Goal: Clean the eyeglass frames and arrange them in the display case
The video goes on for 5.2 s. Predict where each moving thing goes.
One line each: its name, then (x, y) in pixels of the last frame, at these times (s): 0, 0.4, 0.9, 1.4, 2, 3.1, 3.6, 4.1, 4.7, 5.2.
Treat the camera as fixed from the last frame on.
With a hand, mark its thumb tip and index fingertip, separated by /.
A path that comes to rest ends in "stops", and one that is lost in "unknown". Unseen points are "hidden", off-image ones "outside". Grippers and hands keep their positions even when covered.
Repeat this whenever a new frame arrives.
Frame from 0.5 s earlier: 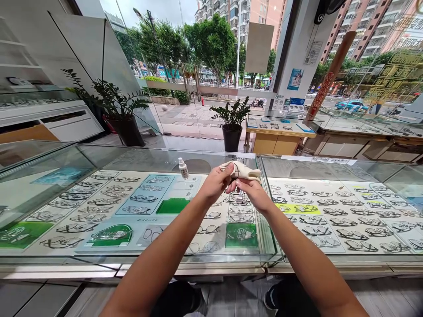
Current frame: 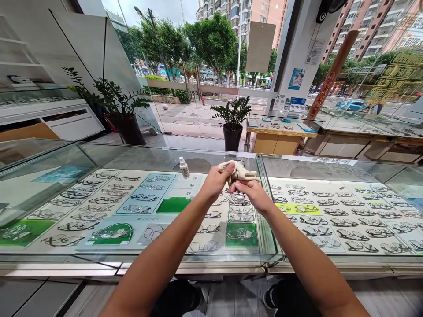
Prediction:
thin dark-rimmed eyeglasses: (235, 172) (236, 173) (236, 174) (246, 169) (251, 176) (248, 173) (247, 169) (247, 169) (240, 168) (238, 170)
cream cleaning cloth: (241, 172) (241, 170) (240, 171) (235, 170) (245, 187) (239, 181) (232, 178) (210, 165) (192, 183) (192, 183)
left hand: (236, 164)/(237, 172) (242, 169)/(240, 176) (241, 168)/(239, 173) (231, 159)/(237, 164) (254, 186)/(251, 184) (251, 180)/(247, 178) (231, 158)/(234, 167) (210, 157)/(208, 157) (233, 168)/(229, 151) (243, 178)/(236, 159)
right hand: (235, 182)/(231, 192) (239, 179)/(235, 190) (236, 181)/(234, 191) (256, 169)/(248, 175) (252, 169)/(243, 173) (249, 170)/(247, 172) (256, 165)/(256, 167) (260, 163)/(259, 165) (251, 169)/(249, 173) (250, 172)/(249, 179)

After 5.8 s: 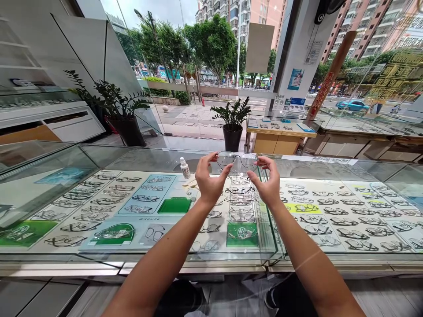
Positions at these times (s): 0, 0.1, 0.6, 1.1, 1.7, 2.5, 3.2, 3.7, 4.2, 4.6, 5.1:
right hand: (248, 172)/(257, 159) (249, 171)/(257, 160) (252, 171)/(258, 160) (254, 170)/(262, 160) (252, 170)/(256, 158) (251, 168)/(258, 155) (251, 168)/(259, 155) (251, 167)/(255, 159) (255, 167)/(258, 156) (263, 161)/(258, 157) (260, 162)/(255, 158)

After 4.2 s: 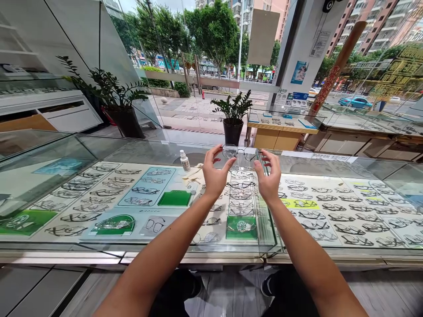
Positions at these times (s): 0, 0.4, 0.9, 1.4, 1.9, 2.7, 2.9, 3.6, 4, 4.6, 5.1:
thin dark-rimmed eyeglasses: (241, 156) (240, 154) (240, 156) (242, 156) (245, 158) (247, 167) (245, 168) (244, 168) (243, 165) (241, 168) (245, 173)
left hand: (235, 159)/(222, 145) (235, 162)/(222, 145) (236, 161)/(224, 145) (237, 161)/(227, 144) (234, 158)/(231, 145) (242, 171)/(243, 157) (242, 173)/(242, 159) (243, 173)/(240, 153) (249, 171)/(246, 174) (230, 166)/(232, 167) (236, 173)/(236, 176)
right hand: (256, 161)/(260, 151) (264, 156)/(259, 152) (261, 157)/(256, 153) (263, 156)/(258, 155) (255, 162)/(253, 164) (250, 163)/(247, 169) (254, 160)/(247, 169) (248, 171)/(245, 169) (242, 169)/(244, 164) (254, 175)/(254, 176) (256, 171)/(256, 174)

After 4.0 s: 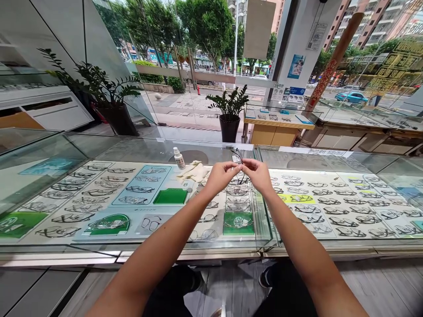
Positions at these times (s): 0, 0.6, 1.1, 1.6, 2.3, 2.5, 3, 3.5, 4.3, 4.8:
thin dark-rimmed eyeglasses: (238, 161) (237, 164) (241, 170) (245, 166) (242, 161) (242, 158) (242, 159) (239, 154) (236, 156) (240, 158)
left hand: (244, 168)/(241, 171) (225, 163)/(227, 164) (231, 169)/(232, 173) (235, 172)/(236, 174) (235, 164)/(235, 163) (236, 162)/(236, 164) (241, 164)/(240, 165) (238, 161)/(235, 162) (236, 160)/(233, 161) (240, 164)/(237, 166)
right hand: (238, 166)/(239, 160) (250, 172)/(250, 173) (252, 168)/(252, 171) (256, 160)/(255, 162) (253, 159)/(251, 162) (252, 157)/(252, 156) (242, 164)/(244, 168) (240, 163)/(241, 168) (241, 166)/(236, 160) (242, 165)/(242, 168)

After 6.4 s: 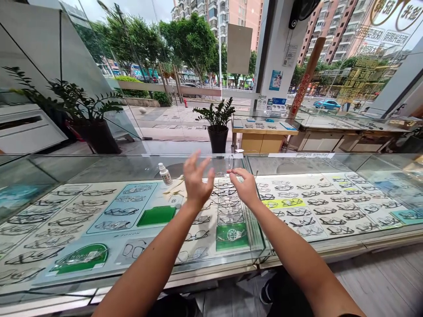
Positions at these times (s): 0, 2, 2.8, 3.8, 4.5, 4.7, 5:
thin dark-rimmed eyeglasses: (229, 166) (219, 180) (226, 180) (222, 178) (223, 173) stops
small white spray bottle: (165, 173) (205, 180) (214, 187) (204, 180) (155, 172) stops
left hand: (212, 170)/(208, 157) (214, 168)/(210, 186) (230, 181)/(214, 190) (219, 171)/(207, 186) (166, 175)/(161, 170) (165, 176)/(160, 172) (166, 170)/(149, 164)
right hand: (230, 174)/(226, 174) (220, 184)/(218, 190) (229, 174)/(228, 179) (223, 184)/(223, 189) (227, 179)/(227, 184) stops

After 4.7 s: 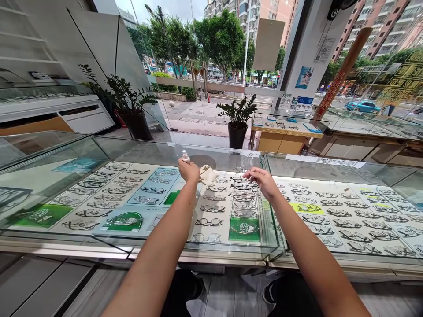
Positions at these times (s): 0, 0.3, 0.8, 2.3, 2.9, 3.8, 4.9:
cream cleaning cloth: (208, 175) (208, 175) (214, 172) (247, 166) (246, 161) (248, 167) (244, 167)
left hand: (191, 164)/(187, 159) (193, 157)/(180, 150) (217, 174)/(211, 171) (242, 161)/(242, 161) (235, 154)/(236, 158) (244, 161)/(244, 169) (246, 167)/(246, 165)
right hand: (249, 172)/(248, 177) (249, 172)/(248, 177) (249, 172)/(248, 177) (246, 174)/(245, 180) (247, 173)/(244, 178) (242, 180)/(239, 185) (248, 175)/(245, 179)

